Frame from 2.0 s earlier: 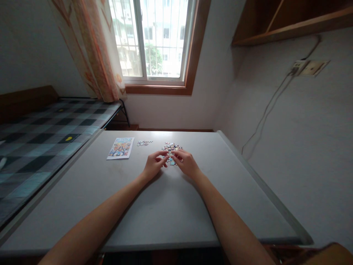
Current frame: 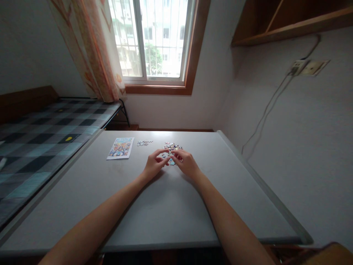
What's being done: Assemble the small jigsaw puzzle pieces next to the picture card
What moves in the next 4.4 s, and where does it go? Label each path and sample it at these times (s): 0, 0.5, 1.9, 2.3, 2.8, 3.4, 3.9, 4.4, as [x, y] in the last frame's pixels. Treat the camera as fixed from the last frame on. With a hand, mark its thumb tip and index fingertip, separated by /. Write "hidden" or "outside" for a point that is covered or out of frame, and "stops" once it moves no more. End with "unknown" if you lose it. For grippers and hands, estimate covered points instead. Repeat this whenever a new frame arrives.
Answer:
pale blue puzzle piece: [170, 155] [170, 155] [170, 156] [157, 150] [151, 151] hidden hidden hidden
left hand: [171, 158]/[169, 152] [171, 158]/[169, 153] [170, 159]/[169, 154] [157, 152]/[156, 149] [153, 153]/[152, 151] [152, 153]/[152, 153] [156, 155]/[154, 155] [157, 157]/[153, 155]

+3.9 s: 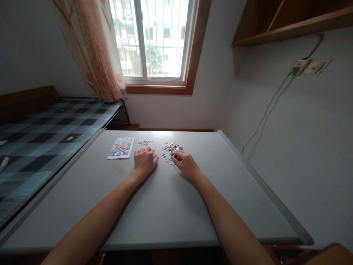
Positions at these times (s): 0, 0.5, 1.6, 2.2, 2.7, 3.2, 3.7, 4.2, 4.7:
left hand: [156, 155]/[154, 155] [157, 157]/[154, 155] [158, 154]/[152, 146] [158, 154]/[152, 146] unknown

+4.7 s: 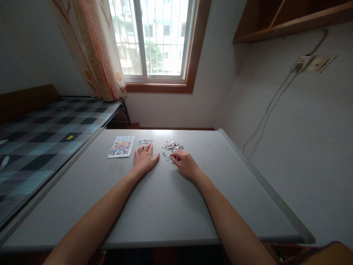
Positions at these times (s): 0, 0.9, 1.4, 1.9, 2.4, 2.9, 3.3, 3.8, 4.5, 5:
left hand: [159, 154]/[153, 145] [158, 153]/[151, 144] [158, 153]/[152, 144] [158, 153]/[154, 142] [163, 158]/[164, 154] [164, 158]/[161, 162] stops
right hand: [172, 158]/[170, 159] [172, 158]/[170, 159] [172, 158]/[169, 159] [174, 156]/[172, 157] [185, 150]/[183, 152] [177, 156]/[176, 153] stops

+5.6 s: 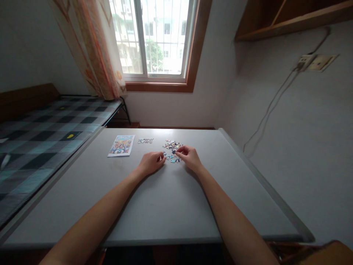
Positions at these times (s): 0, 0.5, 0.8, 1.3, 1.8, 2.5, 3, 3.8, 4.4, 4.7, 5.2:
left hand: [165, 158]/[163, 161] [162, 153]/[163, 152] [162, 161]/[159, 159] [158, 157]/[158, 160] [170, 155]/[170, 158] [168, 156]/[168, 156] stops
right hand: [175, 153]/[177, 154] [176, 155]/[174, 154] [175, 156]/[173, 157] [174, 156]/[172, 158] [170, 157]/[171, 160] [173, 153]/[173, 157] stops

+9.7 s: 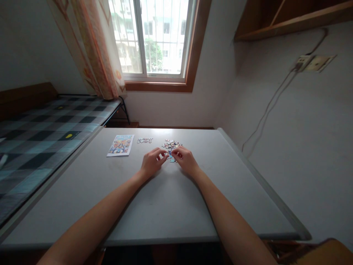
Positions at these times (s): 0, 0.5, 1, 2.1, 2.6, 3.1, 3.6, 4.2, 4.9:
dark blue puzzle piece: [170, 152] [170, 152] [170, 152] [170, 153] [170, 152] [169, 152] [164, 149] [155, 147] [138, 146]
left hand: [167, 156]/[166, 155] [167, 156]/[167, 155] [167, 156]/[166, 155] [167, 156]/[166, 155] [167, 155]/[167, 153] [166, 155]/[167, 153] [163, 153]/[163, 151] [154, 149]/[153, 149] [138, 149]/[135, 147]

